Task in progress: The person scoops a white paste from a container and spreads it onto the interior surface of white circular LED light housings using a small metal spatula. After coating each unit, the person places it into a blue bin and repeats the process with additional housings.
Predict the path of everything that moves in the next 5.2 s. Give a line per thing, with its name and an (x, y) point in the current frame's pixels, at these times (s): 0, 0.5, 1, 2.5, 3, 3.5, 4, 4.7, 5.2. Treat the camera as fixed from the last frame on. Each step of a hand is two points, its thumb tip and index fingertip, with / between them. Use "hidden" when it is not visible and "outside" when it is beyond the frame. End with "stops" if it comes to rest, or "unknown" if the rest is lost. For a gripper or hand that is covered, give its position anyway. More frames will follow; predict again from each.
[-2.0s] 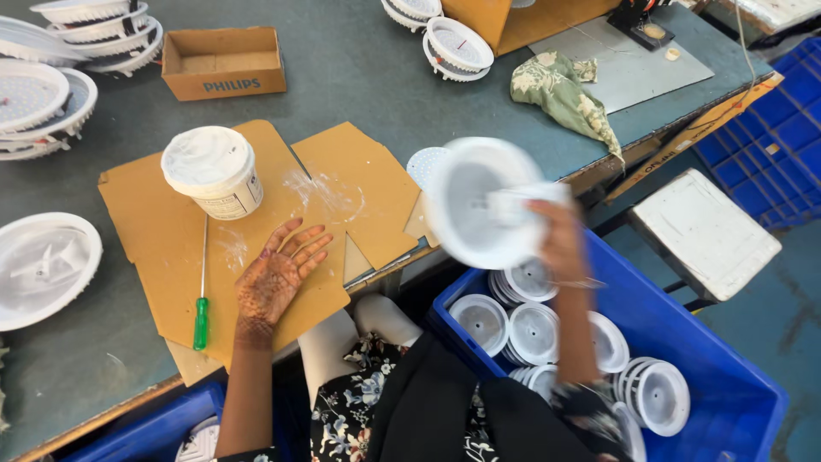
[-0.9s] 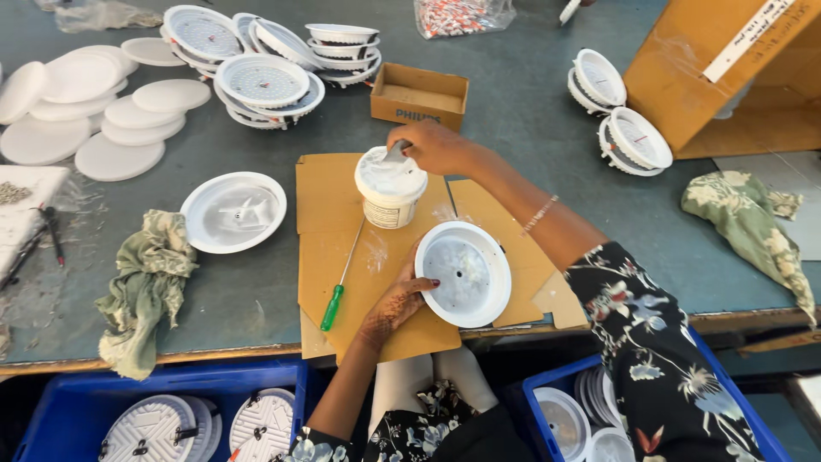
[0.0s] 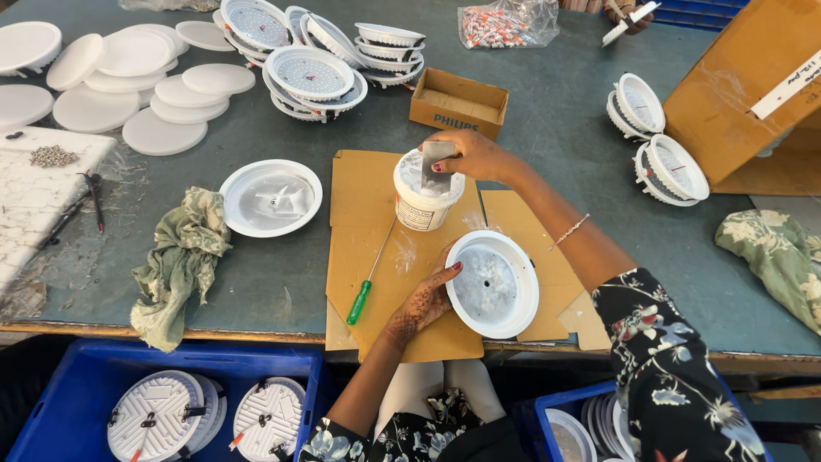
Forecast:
white round LED housing: (491, 284) (490, 283) (492, 285) (474, 286) (458, 282) (474, 282) (500, 292) (499, 285) (496, 285)
small metal spatula: (436, 163) (425, 168) (433, 159) (482, 272) (475, 277) (516, 295) (521, 265) (493, 315) (530, 306)
left hand: (458, 263)/(464, 241) (457, 265)/(464, 242) (464, 273)/(464, 241) (444, 274)/(446, 247) (434, 282)/(436, 249) (454, 268)/(454, 242) (500, 276)/(493, 245) (491, 235)/(498, 231) (489, 234)/(492, 230)
right hand: (435, 170)/(424, 150) (425, 165)/(417, 149) (432, 157)/(436, 140) (494, 313)/(482, 275) (478, 327)/(473, 291) (510, 297)/(510, 292) (512, 265)/(516, 264) (500, 316)/(483, 295) (534, 314)/(520, 294)

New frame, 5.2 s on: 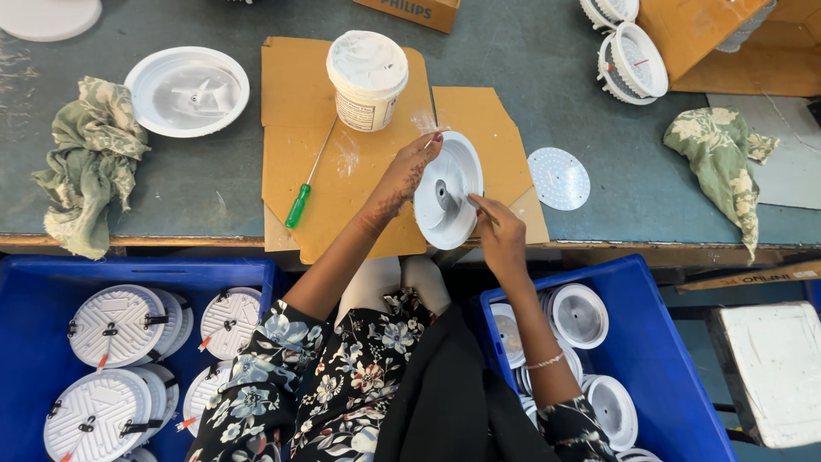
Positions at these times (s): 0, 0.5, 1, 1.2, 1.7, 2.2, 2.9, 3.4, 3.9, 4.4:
white round LED housing: (448, 190) (454, 196) (444, 196) (442, 198) (438, 199) (438, 203) (432, 208) (437, 210) (435, 208) (431, 205)
small metal spatula: (480, 209) (444, 232) (442, 209) (441, 245) (443, 238) (443, 236) (442, 206) (448, 175) (456, 180) (434, 260)
left hand: (439, 136)/(446, 134) (443, 162)/(444, 148) (424, 156)/(428, 146) (419, 154)/(424, 146) (419, 159)/(421, 147) (414, 168)/(417, 151) (409, 180)/(413, 162) (413, 186)/(418, 166) (405, 184)/(416, 165) (394, 172)/(409, 159)
right hand: (483, 217)/(470, 198) (443, 239)/(445, 215) (447, 217)/(433, 196) (446, 245)/(436, 225) (447, 241)/(440, 226) (443, 238)/(442, 220) (447, 216)/(447, 197) (438, 180)/(448, 183) (448, 183)/(453, 177) (436, 259)/(420, 242)

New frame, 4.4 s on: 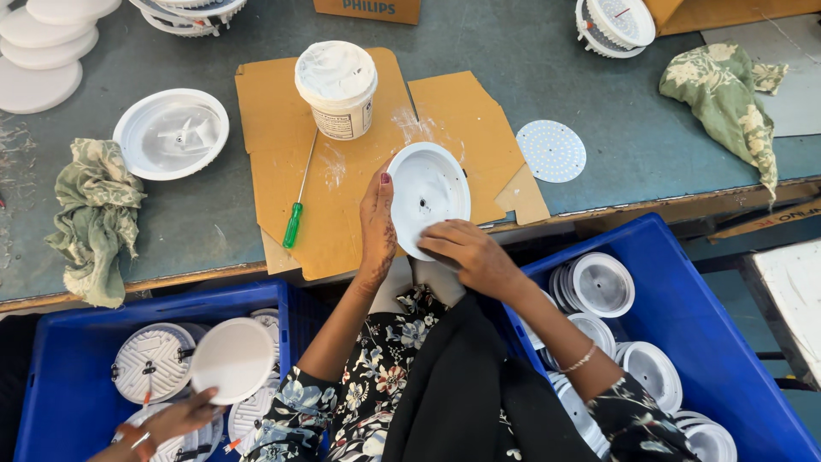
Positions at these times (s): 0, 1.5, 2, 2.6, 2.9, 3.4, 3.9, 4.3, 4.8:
white round LED housing: (427, 201) (426, 178) (445, 162) stops
small metal spatula: (440, 255) (510, 157) (484, 167) (465, 164) (467, 164) (469, 164) stops
round LED circuit board: (550, 150) (550, 150) (550, 150) (550, 150) (550, 150) (550, 150) (561, 144) (626, 136) (665, 121)
left hand: (385, 175)/(399, 160) (373, 169)/(384, 155) (513, 169)/(496, 114) (557, 182)/(527, 139) (554, 172)/(528, 137) (550, 168)/(525, 127) (573, 171)/(541, 122) (618, 167)/(591, 110) (597, 124)/(626, 103)
right hand: (442, 254)/(423, 240) (508, 163)/(504, 158) (477, 172)/(474, 163) (469, 173)/(469, 164) (471, 172)/(475, 159) (472, 170)/(477, 158) (471, 171)/(474, 159) (475, 171)/(472, 164) (474, 172)/(473, 169)

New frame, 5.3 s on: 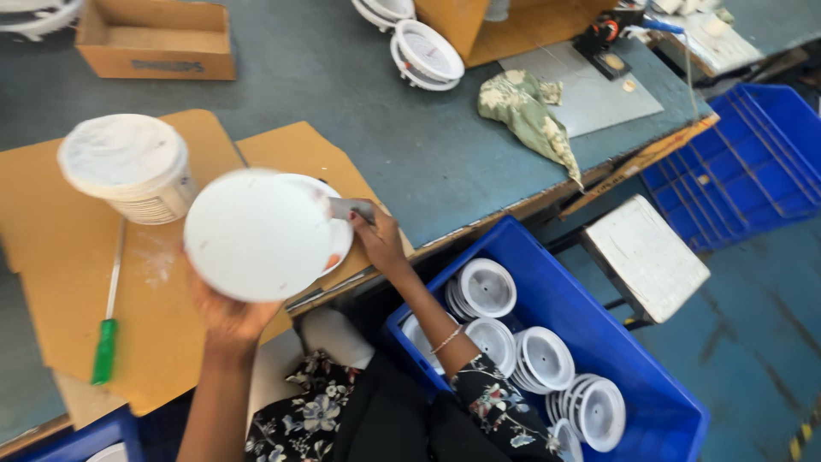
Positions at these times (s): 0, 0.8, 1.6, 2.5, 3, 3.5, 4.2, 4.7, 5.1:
small metal spatula: (349, 209) (169, 127) (153, 144) (184, 130) (197, 223) (177, 280) (183, 264) (234, 236) (230, 237)
round LED circuit board: (258, 235) (145, 289) (162, 288) (170, 286) (172, 288) (170, 290) (175, 289) (189, 286) (177, 297)
left hand: (179, 247)/(246, 200) (91, 312)/(166, 234) (105, 309)/(172, 234) (126, 293)/(174, 237) (126, 293)/(166, 244) (122, 301)/(178, 246) (141, 282)/(180, 239) (166, 286)/(206, 243) (187, 292)/(184, 232)
right hand: (356, 218)/(356, 208) (180, 127)/(165, 117) (160, 152)/(128, 136) (194, 128)/(192, 106) (227, 234)/(206, 216) (231, 308)/(183, 292) (199, 265)/(167, 255) (232, 243)/(232, 239) (224, 248)/(235, 247)

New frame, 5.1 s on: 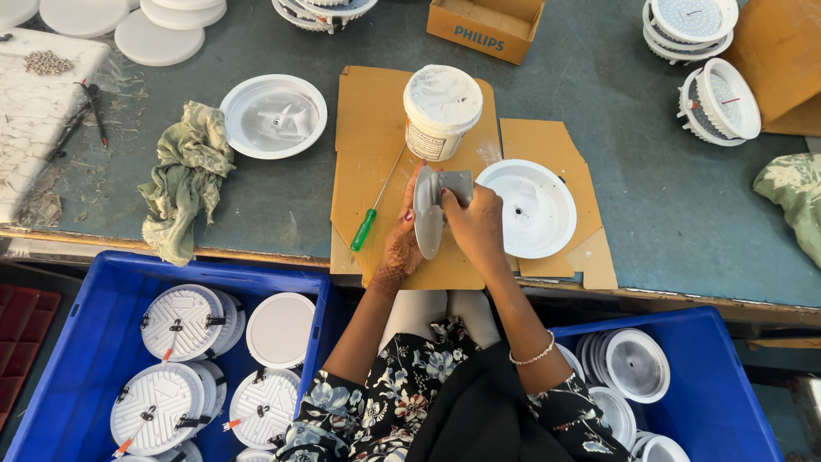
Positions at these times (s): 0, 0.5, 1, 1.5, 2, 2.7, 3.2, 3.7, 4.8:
small metal spatula: (452, 186) (452, 187) (428, 236) (411, 223) (442, 239) (455, 234) (405, 245) (420, 206) (397, 193)
round LED circuit board: (427, 212) (425, 210) (416, 208) (413, 205) (414, 207) (412, 207) (403, 206) (401, 204) (388, 201)
left hand: (414, 212)/(422, 166) (401, 199)/(422, 166) (383, 192)/(409, 163) (375, 185)/(417, 164) (374, 184)/(414, 162) (371, 187)/(408, 164) (363, 194)/(392, 163) (363, 191)/(395, 162) (355, 190)/(389, 165)
right hand: (445, 193)/(449, 196) (443, 196)/(444, 181) (431, 239)/(419, 220) (418, 227)/(404, 209) (444, 241)/(435, 226) (448, 239)/(443, 228) (402, 245)/(404, 235) (429, 224)/(428, 203) (407, 197)/(397, 181)

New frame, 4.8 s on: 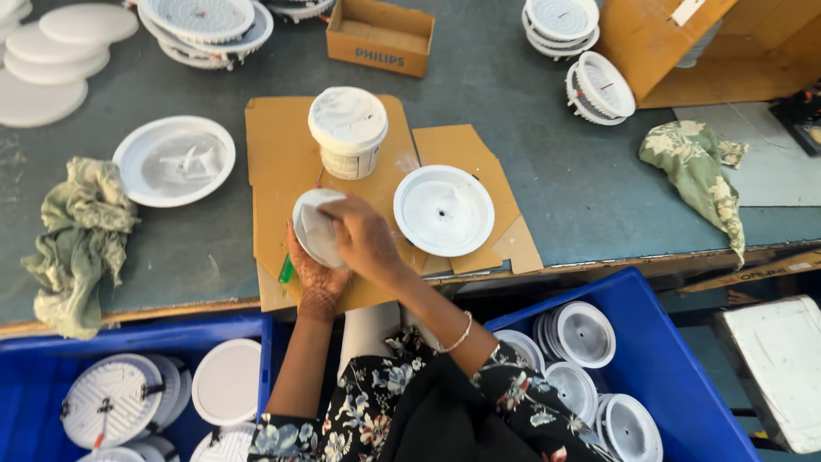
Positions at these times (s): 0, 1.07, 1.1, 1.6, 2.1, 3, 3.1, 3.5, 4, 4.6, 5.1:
small metal spatula: (327, 218) (370, 247) (360, 242) (409, 231) (380, 270) (602, 194) (603, 195) (594, 196) (589, 196) stops
round LED circuit board: (322, 227) (329, 230) (330, 231) (346, 228) (342, 232) (329, 234) (326, 233) (455, 210) (435, 212) stops
left hand: (284, 222)/(317, 191) (267, 222)/(321, 187) (266, 222)/(321, 187) (282, 219)/(324, 183) (286, 225)/(323, 187) (277, 224)/(309, 186) (279, 222)/(307, 182) (479, 236)/(468, 162) (476, 231)/(462, 195) (396, 225)/(379, 203) (394, 236)/(369, 214)
right hand: (338, 220)/(325, 206) (368, 251)/(358, 240) (371, 250)/(361, 239) (402, 237)/(399, 226) (390, 278)/(373, 257) (602, 198)/(607, 193) (601, 200)/(604, 194) (593, 201)/(596, 193) (590, 202)/(592, 197) stops

